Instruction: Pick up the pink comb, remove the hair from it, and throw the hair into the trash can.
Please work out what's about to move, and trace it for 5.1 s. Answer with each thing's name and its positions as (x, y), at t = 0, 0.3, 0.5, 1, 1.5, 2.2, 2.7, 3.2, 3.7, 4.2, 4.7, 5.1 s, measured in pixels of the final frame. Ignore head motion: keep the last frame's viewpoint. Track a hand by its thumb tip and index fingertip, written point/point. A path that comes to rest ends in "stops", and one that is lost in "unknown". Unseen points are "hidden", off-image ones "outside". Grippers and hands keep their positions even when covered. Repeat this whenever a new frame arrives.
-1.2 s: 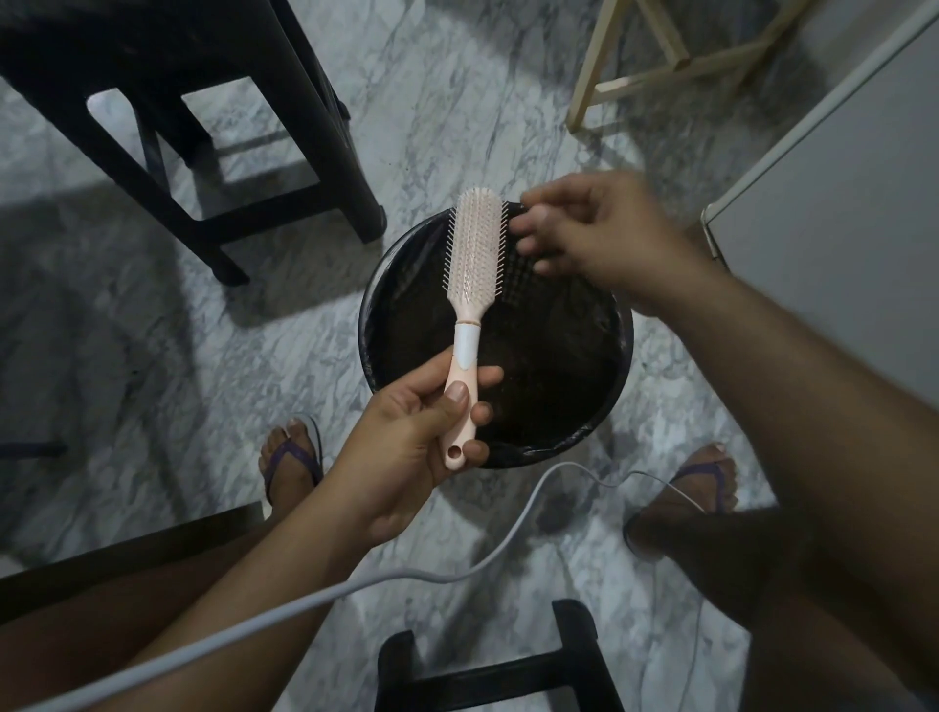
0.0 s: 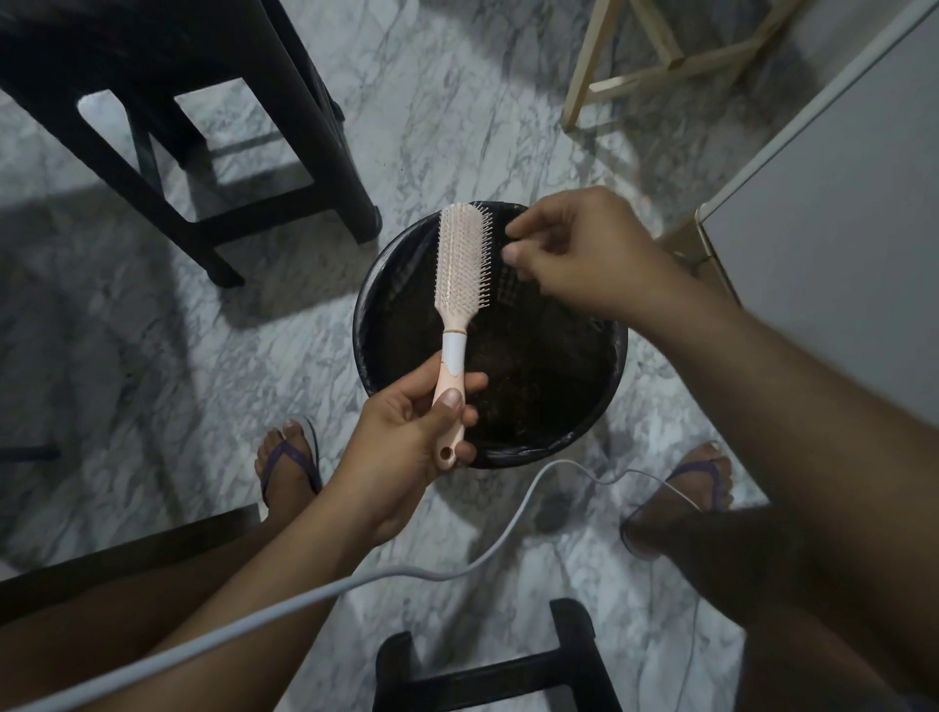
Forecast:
pink hairbrush: (455, 329) (472, 330) (481, 335) (483, 343) (493, 345) (463, 340) (464, 343) (463, 335) (467, 331) (467, 338) (477, 401) (457, 435)
left hand: (460, 395)/(471, 354) (472, 405)/(480, 354) (478, 410)/(485, 358) (482, 414)/(490, 365) (496, 423)/(511, 375) (475, 405)/(490, 362) (471, 407)/(484, 364) (471, 398)/(491, 367) (470, 397)/(484, 360) (469, 402)/(488, 365) (475, 474)/(496, 444) (455, 520)/(475, 496)
right hand: (508, 248)/(510, 235) (469, 273)/(500, 207) (515, 211)/(519, 218) (568, 139)/(556, 172) (500, 202)/(502, 224) (459, 296)/(494, 269) (479, 284)/(478, 277) (516, 195)/(517, 222) (499, 241)/(508, 269) (495, 252)/(513, 230) (481, 311)/(490, 290) (465, 336)/(481, 325)

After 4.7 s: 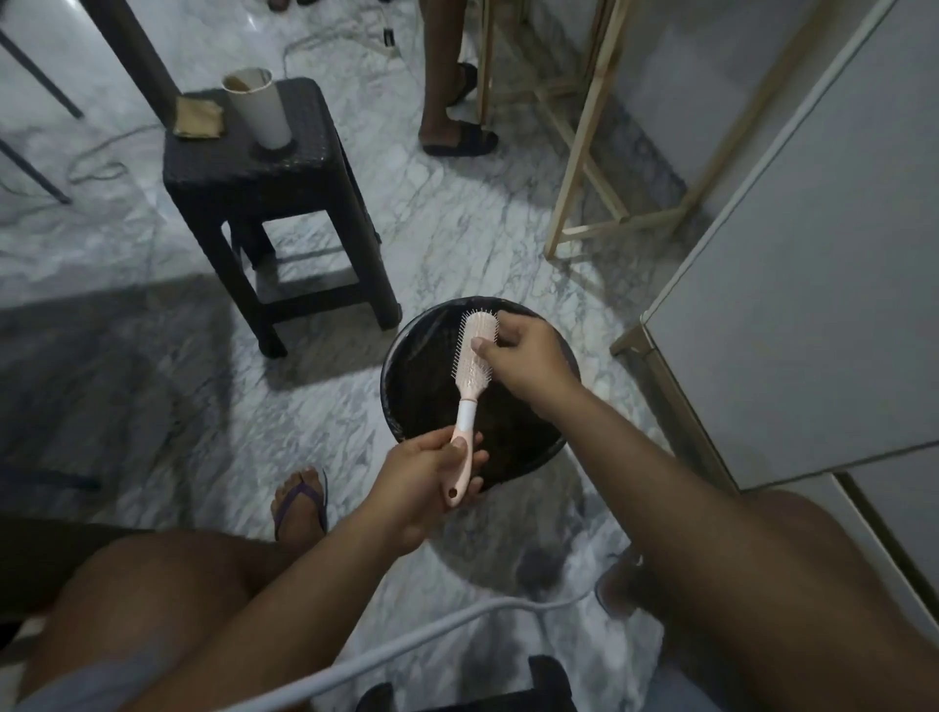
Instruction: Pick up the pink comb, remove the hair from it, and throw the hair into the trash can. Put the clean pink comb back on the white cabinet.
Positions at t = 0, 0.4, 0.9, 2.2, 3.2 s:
pink hairbrush: (468, 399) (454, 411) (467, 354) hidden hidden
left hand: (464, 444)/(479, 430) (450, 462)/(463, 451) (460, 395)/(470, 384) unknown
right hand: (473, 342)/(479, 334) (462, 350)/(472, 349) (475, 298)/(477, 300) unknown

